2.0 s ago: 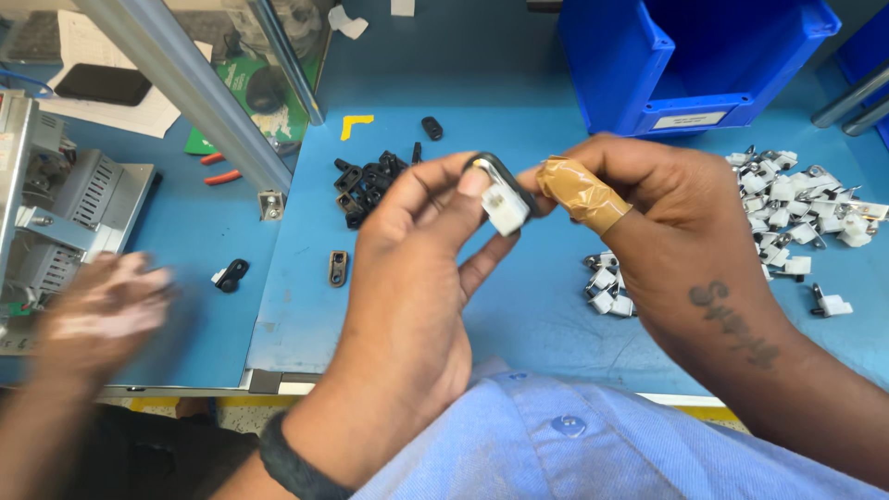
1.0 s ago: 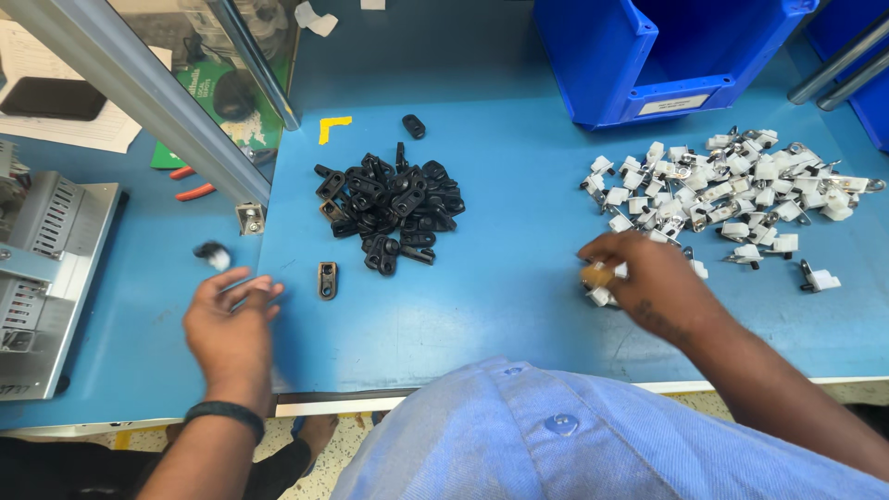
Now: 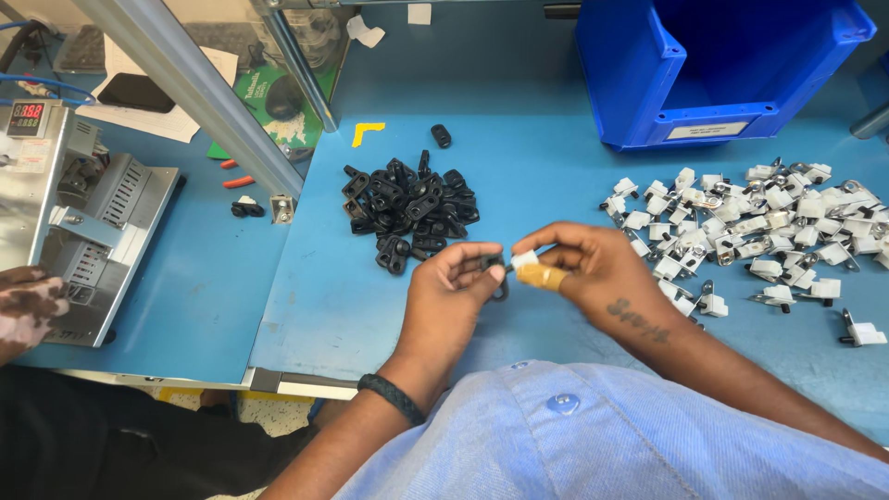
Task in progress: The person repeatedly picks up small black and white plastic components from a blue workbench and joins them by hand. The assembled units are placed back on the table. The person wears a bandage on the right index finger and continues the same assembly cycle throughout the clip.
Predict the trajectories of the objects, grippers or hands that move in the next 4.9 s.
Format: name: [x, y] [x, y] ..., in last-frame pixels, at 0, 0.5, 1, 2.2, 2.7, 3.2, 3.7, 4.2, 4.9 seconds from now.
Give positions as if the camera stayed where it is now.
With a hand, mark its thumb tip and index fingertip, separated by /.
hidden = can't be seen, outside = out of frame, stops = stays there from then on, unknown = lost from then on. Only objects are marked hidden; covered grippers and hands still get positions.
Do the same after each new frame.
black rubber cover: [496, 275] [497, 275] [535, 227] [712, 269] [695, 207] [662, 213] [757, 259] [612, 195] [399, 274]
white plastic switch with metal tab: [525, 261] [540, 267] [615, 225] [717, 259] [707, 219] [686, 221] [710, 319] [599, 248] [417, 270]
left hand: [504, 270]/[503, 248] [506, 272]/[502, 243] [527, 261]/[543, 196] [715, 274]/[745, 228] [728, 238]/[693, 190] [753, 243]/[728, 201] [799, 253]/[794, 251] [578, 194]/[598, 188] [378, 260]/[388, 265]
right hand: [530, 277]/[521, 260] [541, 294]/[533, 257] [590, 232]/[573, 214] [784, 267]/[721, 260] [777, 264]/[738, 228] [760, 287]/[713, 217] [806, 273]/[777, 269] [616, 237]/[608, 229] [494, 292]/[500, 267]

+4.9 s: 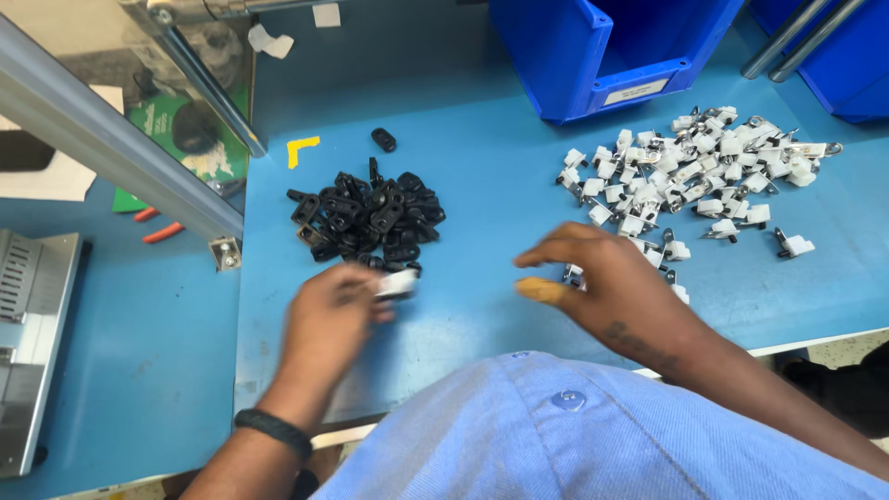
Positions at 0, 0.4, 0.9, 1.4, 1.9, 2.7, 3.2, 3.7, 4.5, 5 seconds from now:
black rubber cover: [382, 293] [165, 317] [165, 301] stops
white plastic switch with metal tab: [397, 283] [184, 318] [179, 294] stops
black rubber cover: hidden [354, 275] [358, 271] [538, 264] [545, 251] [794, 126] [774, 114] [761, 134] [602, 151] [697, 149]
white plastic switch with metal tab: [679, 294] [672, 294] [705, 288] [595, 273] [641, 247] outside outside outside [758, 98] [833, 191]
left hand: [373, 284]/[383, 287] [219, 326]/[194, 322] [386, 280]/[366, 262] [554, 275]/[548, 260] [559, 243]/[560, 232] outside/[840, 93] outside/[840, 72] [857, 135]/[814, 98] [710, 145]/[678, 113] [724, 161]/[682, 164]
right hand: [522, 287]/[516, 260] [656, 310]/[661, 288] [696, 292]/[711, 270] [577, 294]/[562, 259] [598, 269]/[586, 218] outside/[861, 104] [885, 103]/[846, 90] [845, 106]/[807, 123] [704, 158]/[617, 146] [756, 149]/[698, 98]

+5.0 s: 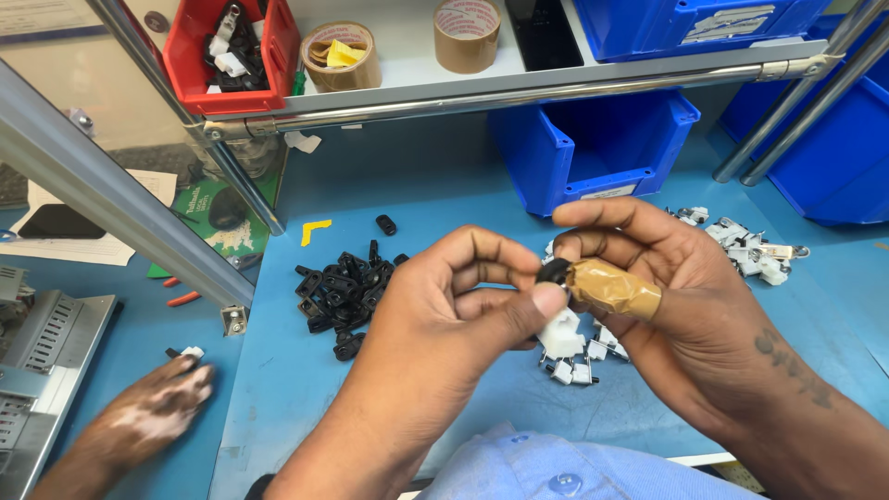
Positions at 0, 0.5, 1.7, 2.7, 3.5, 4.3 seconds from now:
black rubber cover: [554, 274] [534, 271] [536, 311] [199, 381] [161, 424] [161, 424]
white plastic switch with metal tab: [561, 332] [533, 315] [572, 349] [185, 380] [149, 423] [149, 423]
black rubber cover: hidden hidden hidden [355, 340] [342, 333] [473, 293]
white plastic switch with metal tab: hidden hidden hidden [554, 347] [496, 353] [498, 288]
left hand: [555, 290]/[540, 285] [521, 278]/[535, 279] [558, 325]/[565, 285] [200, 409]/[192, 401] [340, 348]/[333, 327] [468, 309]/[479, 276]
right hand: [595, 278]/[567, 231] [575, 300]/[557, 295] [560, 315]/[564, 315] [565, 370]/[565, 357] [490, 365]/[491, 345] [507, 306]/[499, 289]

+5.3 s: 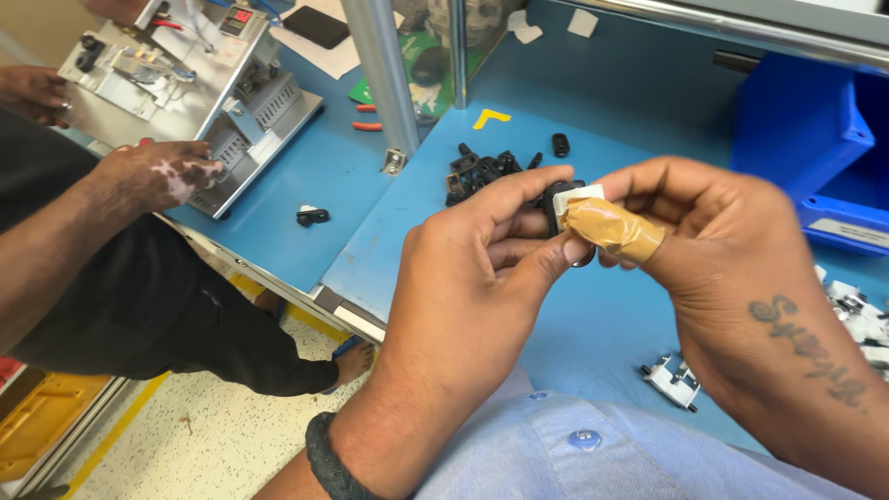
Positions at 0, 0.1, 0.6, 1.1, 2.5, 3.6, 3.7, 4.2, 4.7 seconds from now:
black rubber cover: [560, 208] [547, 204] [498, 202] [470, 147] outside [380, 250] [364, 205] [359, 141] [359, 141]
white plastic switch with metal tab: [579, 203] [562, 204] [486, 188] [468, 142] outside [411, 243] [379, 202] [355, 145] [355, 145]
pile of black rubber covers: [486, 176] [486, 176] [486, 176] [486, 176] [486, 176] [486, 176] [486, 176] [486, 176] [574, 239]
left hand: [580, 245]/[570, 171] [559, 242]/[556, 174] [478, 219]/[489, 173] [457, 170]/[431, 134] outside [402, 255]/[398, 247] [364, 223]/[349, 209] [476, 141]/[470, 128] [583, 211]/[589, 186]
right hand: [591, 219]/[576, 217] [582, 223]/[569, 229] [519, 209]/[507, 225] [505, 191]/[493, 159] outside [626, 404]/[626, 358] [617, 398]/[623, 360] [578, 369]/[601, 341] [613, 393]/[638, 365]

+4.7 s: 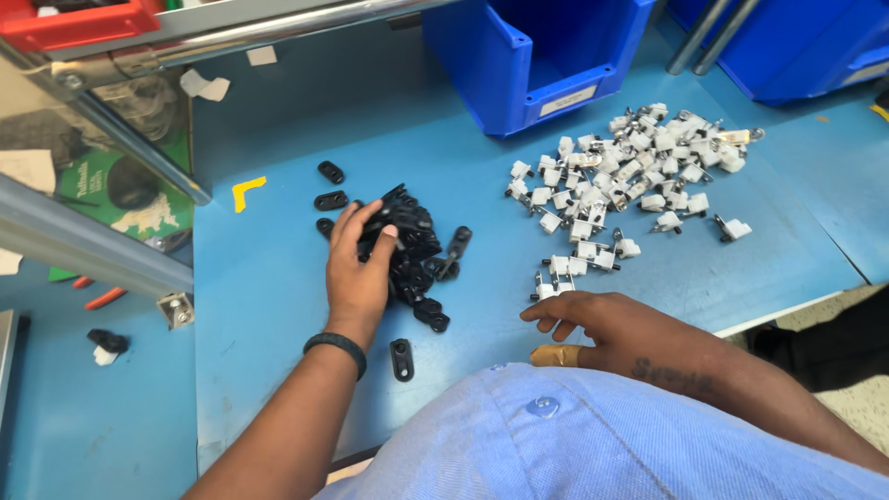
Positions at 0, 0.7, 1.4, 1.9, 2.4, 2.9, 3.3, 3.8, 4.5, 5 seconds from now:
black rubber cover: [401, 360] [401, 360] [401, 360] [401, 360] [401, 360] [408, 345] [474, 294] [668, 193] [753, 153] outside
white plastic switch with metal tab: hidden hidden hidden hidden [552, 280] [559, 277] [596, 255] [735, 160] [830, 120] outside
pile of black rubber covers: [403, 250] [388, 248] [388, 248] [388, 248] [410, 251] [428, 254] stops
black rubber cover: [331, 172] [331, 172] [331, 172] [356, 180] [408, 188] hidden hidden hidden hidden hidden
left hand: [389, 229]/[377, 204] [394, 213]/[413, 137] [315, 94]/[358, 37] [363, 174]/[369, 165] [393, 214]/[398, 175] [432, 346]/[412, 326] [513, 285]/[501, 270] [720, 161]/[694, 154] [847, 99]/[806, 111] outside
right hand: [527, 362]/[525, 316] [510, 331]/[499, 322] [512, 325]/[502, 311] [504, 316]/[506, 307] [532, 291]/[530, 273] [563, 293]/[550, 286] [601, 273]/[567, 253] [749, 178]/[731, 146] [872, 138]/[850, 97] outside

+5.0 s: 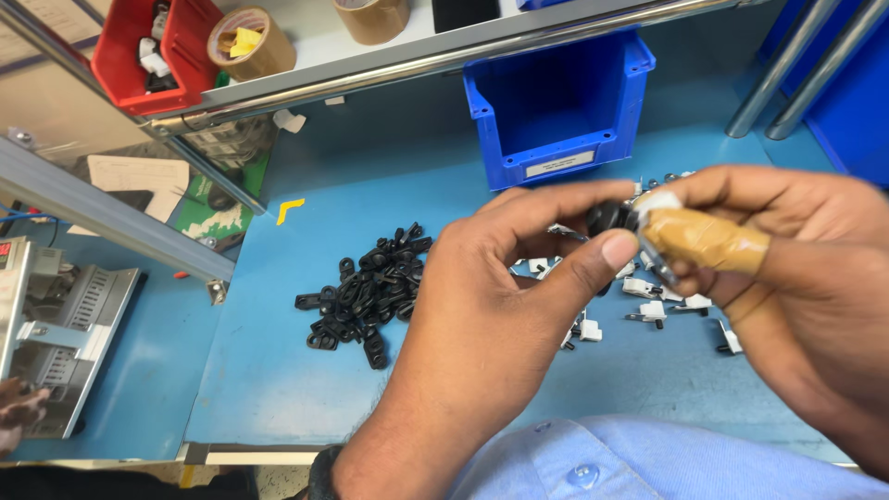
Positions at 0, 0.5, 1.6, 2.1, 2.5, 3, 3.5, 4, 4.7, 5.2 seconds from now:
black rubber cover: [608, 222] [593, 140] [536, 223] [528, 288] [647, 291] [648, 255] [444, 265] [238, 388] [134, 317] hidden
white plastic switch with metal tab: [656, 215] [642, 140] [560, 219] [578, 296] [661, 387] [654, 331] [416, 265] [259, 377] [142, 320] hidden
black rubber cover: hidden hidden hidden hidden hidden hidden hidden [304, 343] [305, 343] [318, 360]
white plastic switch with metal tab: [518, 362] [518, 362] [518, 362] [518, 362] [518, 362] [518, 362] [518, 362] [518, 362] [533, 378] [465, 347]
left hand: [628, 253]/[624, 198] [633, 203]/[587, 102] [587, 240]/[547, 220] [617, 285]/[547, 266] [627, 305]/[635, 276] [617, 255]/[626, 229] [430, 244]/[460, 226] [266, 384]/[267, 381] [309, 358]/[293, 337] [324, 369]/[335, 354]
right hand: [703, 223]/[663, 208] [722, 114]/[684, 92] [674, 245]/[592, 218] [683, 297]/[579, 233] [686, 292]/[642, 262] [675, 266]/[643, 268] [485, 290]/[479, 223] [399, 410]/[406, 389] [479, 387]/[481, 364] [408, 366]/[410, 350]

